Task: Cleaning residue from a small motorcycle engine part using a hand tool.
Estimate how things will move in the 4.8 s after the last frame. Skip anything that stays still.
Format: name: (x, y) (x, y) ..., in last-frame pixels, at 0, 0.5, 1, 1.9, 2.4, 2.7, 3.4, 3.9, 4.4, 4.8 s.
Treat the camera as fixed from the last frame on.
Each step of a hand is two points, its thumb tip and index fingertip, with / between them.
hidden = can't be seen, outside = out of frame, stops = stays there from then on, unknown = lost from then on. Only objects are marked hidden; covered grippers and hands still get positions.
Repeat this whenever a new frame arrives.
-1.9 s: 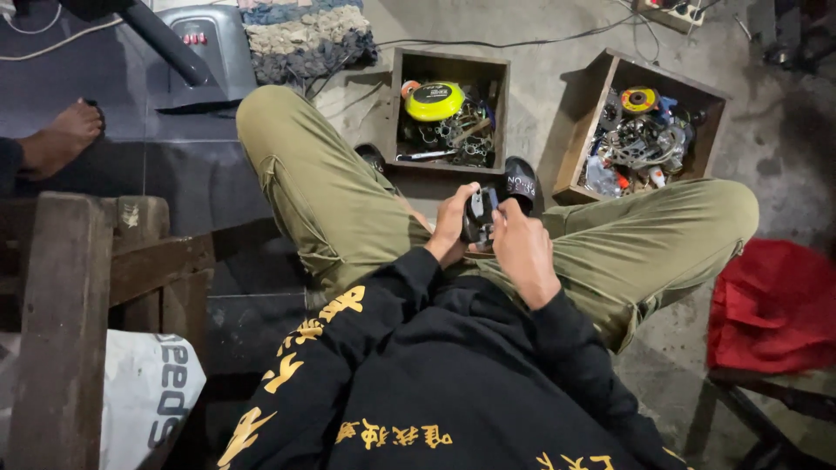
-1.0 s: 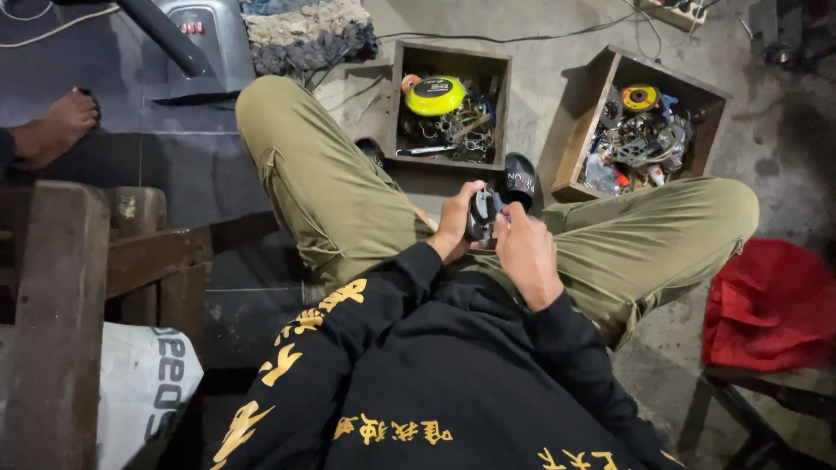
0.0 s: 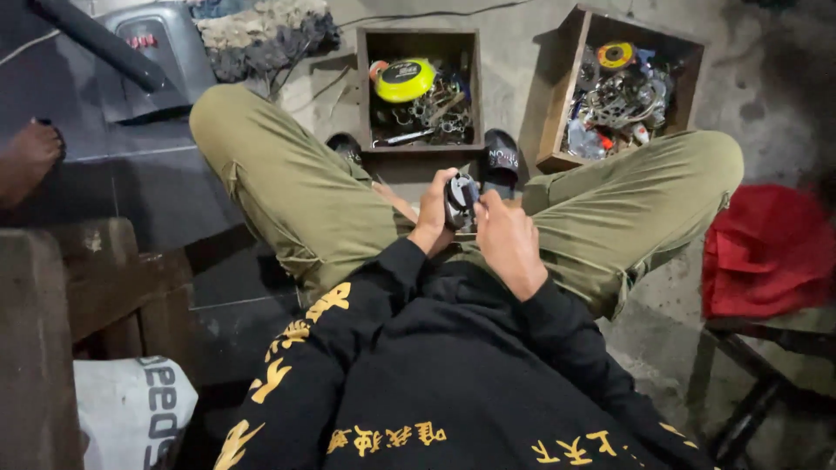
small blue-handled brush: (475, 201) (482, 185) (489, 201) (493, 206) (498, 203) (497, 196) (496, 203) (500, 207) (494, 202) (486, 211)
right hand: (478, 207)/(483, 206) (480, 188)/(484, 187) (478, 200)/(480, 195) (472, 203)/(474, 197) (480, 202)/(482, 196) (486, 200)/(487, 193) (478, 202)/(481, 194) (483, 206)/(485, 198) (475, 204)/(477, 195) (466, 210)/(469, 202)

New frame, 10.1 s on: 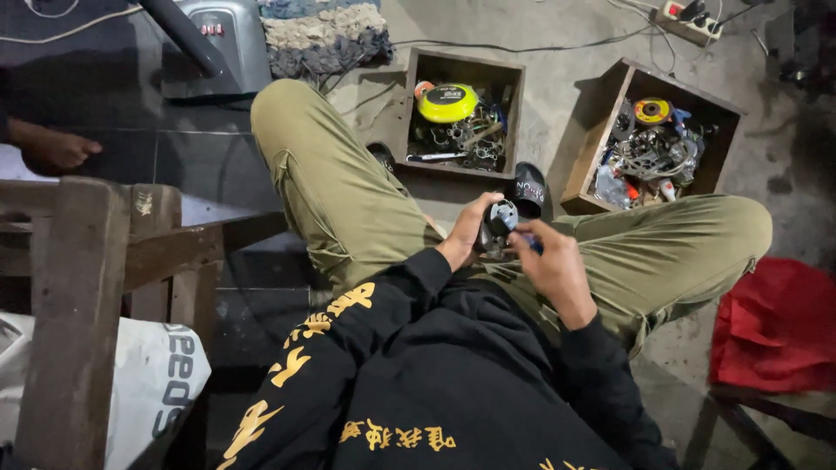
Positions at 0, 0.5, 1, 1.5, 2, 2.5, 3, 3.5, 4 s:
small blue-handled brush: (528, 239) (525, 236) (527, 237) (526, 234) (527, 236) (526, 233) (530, 221) (524, 225) (524, 225)
right hand: (509, 239)/(511, 229) (506, 235)/(511, 226) (508, 236)/(511, 227) (508, 235)/(511, 225) (510, 236)/(514, 225) (510, 234)/(513, 222) (518, 221)/(522, 218) stops

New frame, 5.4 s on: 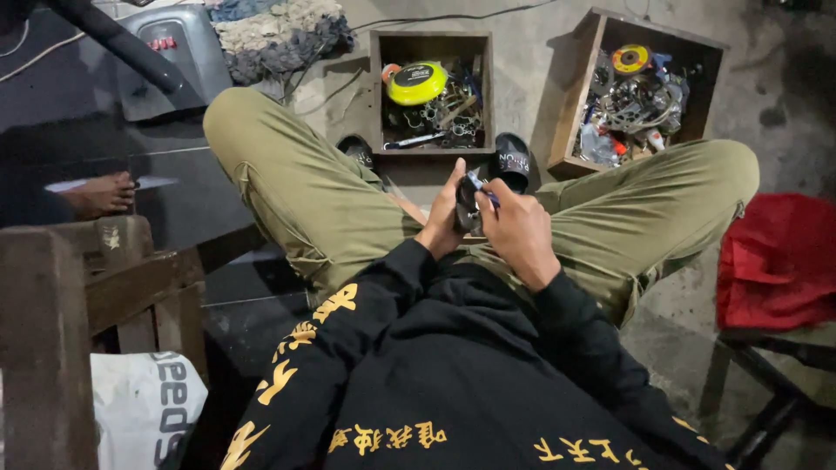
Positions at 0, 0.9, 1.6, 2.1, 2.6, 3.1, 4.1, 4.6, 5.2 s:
small blue-handled brush: (490, 196) (495, 209) (499, 207) (498, 211) (492, 198) (504, 196) (490, 191) (501, 196) (497, 195)
left hand: (462, 167)/(481, 184) (459, 169)/(471, 178) (464, 168)/(476, 178) (463, 172)/(471, 182) (464, 175)/(475, 186) (463, 170)/(475, 178) (459, 173)/(470, 178) (452, 163)/(462, 167) (458, 172)/(463, 182)
right hand: (478, 198)/(484, 192) (485, 212)/(489, 205) (487, 211)/(492, 204) (486, 214)/(490, 210) (489, 199)/(493, 196) (495, 197)/(500, 194) (482, 194)/(488, 190) (488, 195)/(492, 192) (485, 198)/(489, 198)

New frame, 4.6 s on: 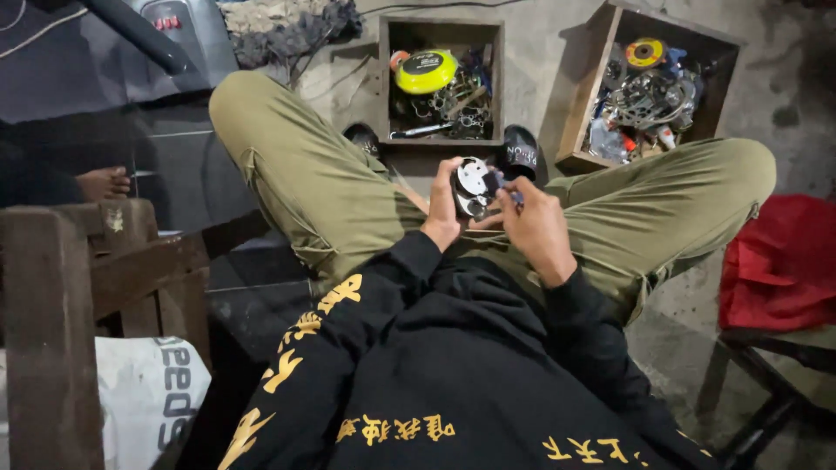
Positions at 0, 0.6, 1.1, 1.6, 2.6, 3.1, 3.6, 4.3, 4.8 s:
black and silver metal engine part: (474, 188) (475, 198) (478, 200) (478, 198) (473, 191) (474, 166) (475, 177) stops
small blue-handled brush: (512, 195) (508, 193) (501, 192) (499, 193) (502, 196) (504, 168) (521, 166) (511, 184) (516, 181)
left hand: (464, 159)/(474, 164) (470, 169)/(475, 178) (474, 166)/(484, 179) (474, 163)/(487, 172) (460, 156)/(473, 164) (464, 127)/(484, 132) (472, 136)/(483, 144) (481, 139)/(492, 156) (480, 140)/(487, 156)
right hand: (500, 193)/(503, 190) (496, 196)/(500, 196) (491, 197)/(497, 195) (493, 199)/(500, 164) (496, 196)/(492, 185) (488, 167)/(491, 159) (497, 166)/(501, 157) (479, 188)/(488, 176) (488, 183)/(494, 174)

